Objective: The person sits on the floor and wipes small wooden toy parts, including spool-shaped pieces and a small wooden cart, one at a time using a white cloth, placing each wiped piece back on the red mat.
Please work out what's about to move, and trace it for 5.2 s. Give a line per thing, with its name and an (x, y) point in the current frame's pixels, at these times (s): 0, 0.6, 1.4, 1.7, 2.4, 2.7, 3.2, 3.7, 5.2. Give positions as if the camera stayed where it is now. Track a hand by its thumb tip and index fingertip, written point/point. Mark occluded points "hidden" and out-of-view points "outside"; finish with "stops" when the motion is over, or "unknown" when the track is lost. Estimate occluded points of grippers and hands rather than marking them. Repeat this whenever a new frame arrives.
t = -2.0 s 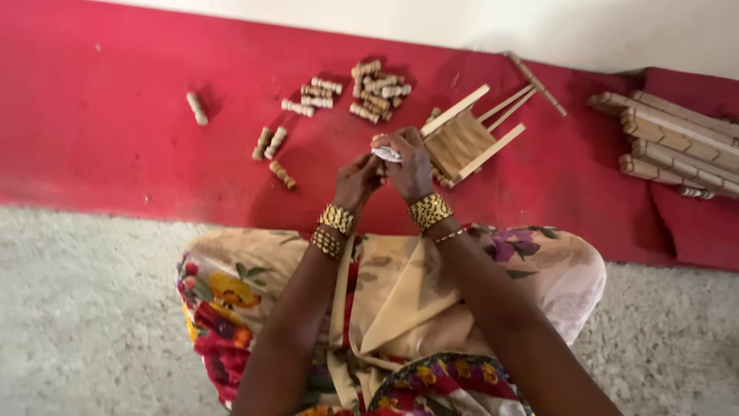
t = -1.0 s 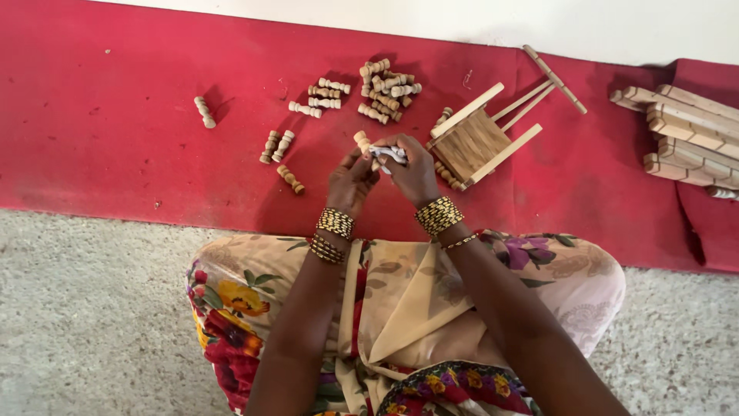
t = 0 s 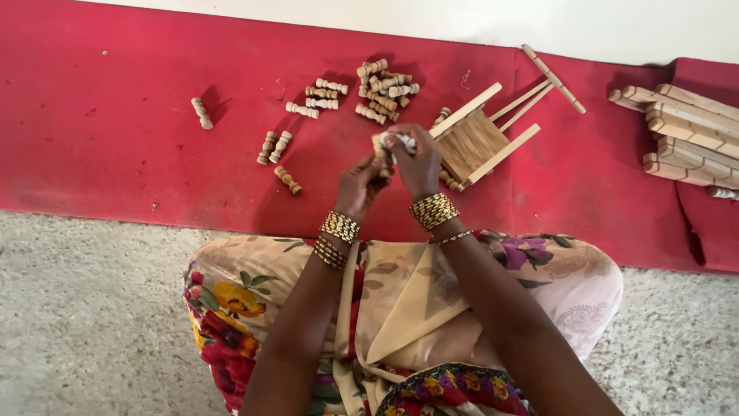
small white cloth: (400, 141) (386, 149) (374, 160) (384, 152) (375, 159) (384, 153) (379, 157) (385, 150) (399, 138)
left hand: (376, 163)/(385, 157) (373, 159)/(378, 153) (356, 154)/(367, 143) (365, 157)/(371, 161) (358, 153)/(367, 154) (367, 151)/(376, 157) (362, 155)/(373, 153) (366, 159)/(370, 157) (372, 157)/(376, 145)
right hand: (389, 139)/(392, 132) (379, 147)/(379, 136) (367, 158)/(366, 151) (378, 154)/(379, 143) (371, 158)/(370, 144) (379, 154)/(379, 142) (375, 157)/(375, 148) (382, 153)/(380, 140) (393, 145)/(390, 130)

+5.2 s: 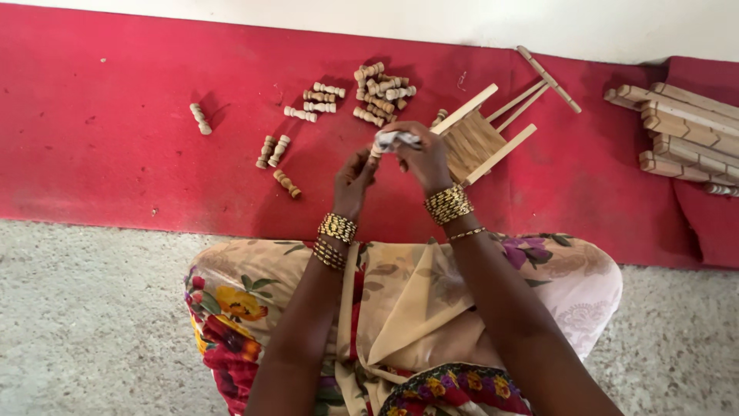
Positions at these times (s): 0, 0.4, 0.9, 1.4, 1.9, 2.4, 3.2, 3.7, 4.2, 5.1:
small white cloth: (397, 140) (375, 165) (373, 162) (385, 154) (385, 155) (388, 147) (389, 147) (379, 155) (369, 159) (385, 150)
light wooden spool piece: (376, 150) (367, 155) (359, 149) (373, 160) (371, 157) (372, 157) (377, 157) (367, 155) (367, 150) (372, 146)
left hand: (371, 160)/(374, 148) (359, 158)/(369, 157) (351, 155)/(363, 154) (366, 159)/(373, 159) (365, 159)/(375, 158) (363, 155)/(373, 160) (373, 156)/(384, 157) (366, 158)/(375, 158) (357, 158)/(365, 148) (380, 164)/(366, 145)
right hand: (391, 147)/(387, 133) (372, 164)/(367, 156) (367, 167)/(365, 154) (379, 155)/(380, 142) (379, 155)/(378, 142) (382, 152)/(383, 136) (384, 149)/(383, 138) (371, 153)/(371, 144) (365, 162)/(363, 153) (382, 150)/(384, 140)

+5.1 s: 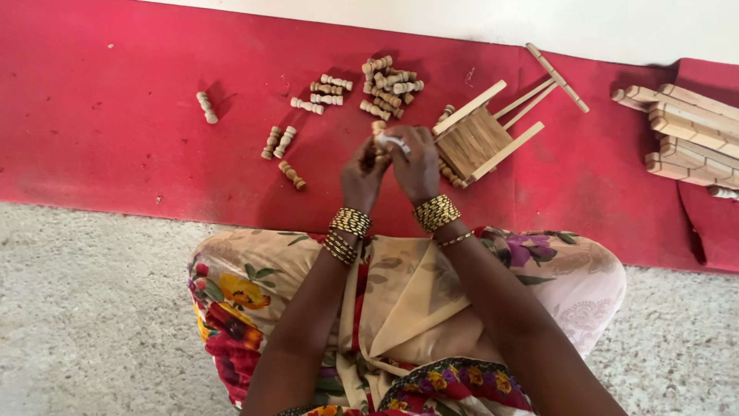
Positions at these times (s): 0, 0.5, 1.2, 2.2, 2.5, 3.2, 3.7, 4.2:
small white cloth: (393, 142) (401, 139) (383, 151) (380, 152) (395, 141) (396, 142) (411, 132) (416, 125)
light wooden spool piece: (379, 139) (384, 143) (379, 135) (374, 157) (381, 155) (385, 129) (393, 134) (395, 130)
left hand: (386, 157)/(373, 138) (391, 159)/(377, 142) (372, 156)/(366, 139) (374, 162)/(379, 163) (387, 161)/(389, 156) (391, 143)/(384, 129) (397, 139)/(391, 133) (392, 133)/(399, 125)
right hand: (390, 142)/(392, 132) (392, 138)/(392, 130) (376, 151)/(377, 141) (376, 154)/(375, 143) (392, 143)/(392, 131) (390, 137)/(391, 127) (403, 133)/(408, 120) (407, 126)/(411, 111)

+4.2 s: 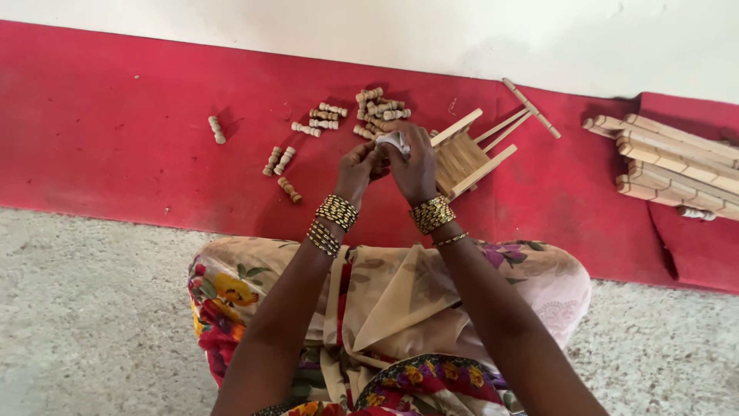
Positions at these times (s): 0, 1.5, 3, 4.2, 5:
light wooden spool piece: (380, 148) (380, 139) (390, 119) (381, 133) (389, 142)
left hand: (377, 150)/(384, 144) (391, 138)/(373, 111) (379, 127)/(388, 132) (369, 146)/(378, 141) (381, 150)/(391, 146)

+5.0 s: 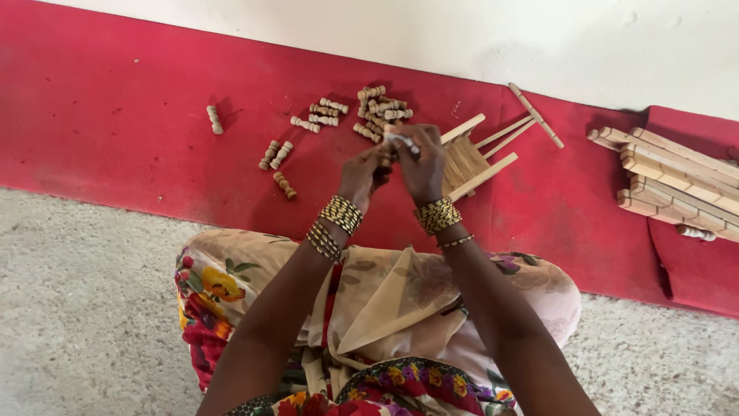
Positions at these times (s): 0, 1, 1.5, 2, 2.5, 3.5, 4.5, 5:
small white cloth: (401, 141) (406, 141) (394, 141) (393, 142) (387, 144) (408, 134) (398, 136) (418, 129)
left hand: (378, 151)/(388, 148) (376, 147)/(386, 149) (371, 149)/(380, 153) (370, 142)/(381, 147) (366, 142)/(378, 144) (389, 151)/(388, 144) (381, 159)/(377, 150) (376, 151)/(371, 139)
right hand: (395, 141)/(397, 132) (401, 137)/(400, 129) (386, 141)/(392, 132) (385, 142)/(389, 131) (381, 147)/(386, 135) (401, 134)/(403, 125) (394, 136)/(396, 125) (416, 127)/(417, 117)

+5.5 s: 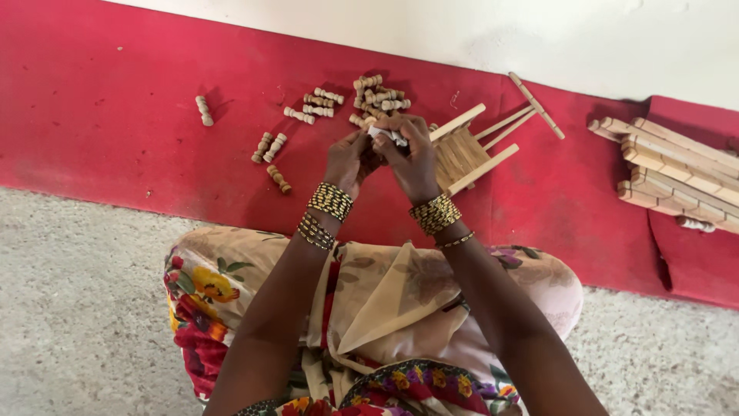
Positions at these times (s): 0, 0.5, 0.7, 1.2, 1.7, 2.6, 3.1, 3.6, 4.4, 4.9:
small white cloth: (387, 134) (379, 115) (379, 108) (369, 127) (362, 132) (339, 141) (356, 149) (361, 122) (305, 159) (360, 157)
light wooden spool piece: (371, 128) (370, 115) (372, 112) (376, 134) (369, 135) (353, 137) (360, 149) (369, 120) stops
brown wooden spool piece: (278, 179) (278, 179) (278, 179) (278, 179) (278, 179) (278, 179) (278, 179) (278, 179) (277, 146) (348, 142)
left hand: (364, 129)/(377, 131) (357, 109)/(362, 97) (359, 108)/(366, 101) (357, 136)/(366, 127) (355, 142)/(354, 125) (336, 137)/(342, 131) (347, 145)/(353, 141) (333, 134)/(324, 112) (278, 130)/(283, 138) (345, 149)/(354, 148)
right hand: (377, 140)/(380, 126) (369, 116)/(373, 103) (371, 107)/(376, 96) (364, 122)/(368, 113) (358, 125)/(358, 117) (339, 140)/(330, 124) (352, 146)/(346, 133) (356, 112)/(357, 97) (286, 152)/(297, 142) (356, 163)/(355, 142)

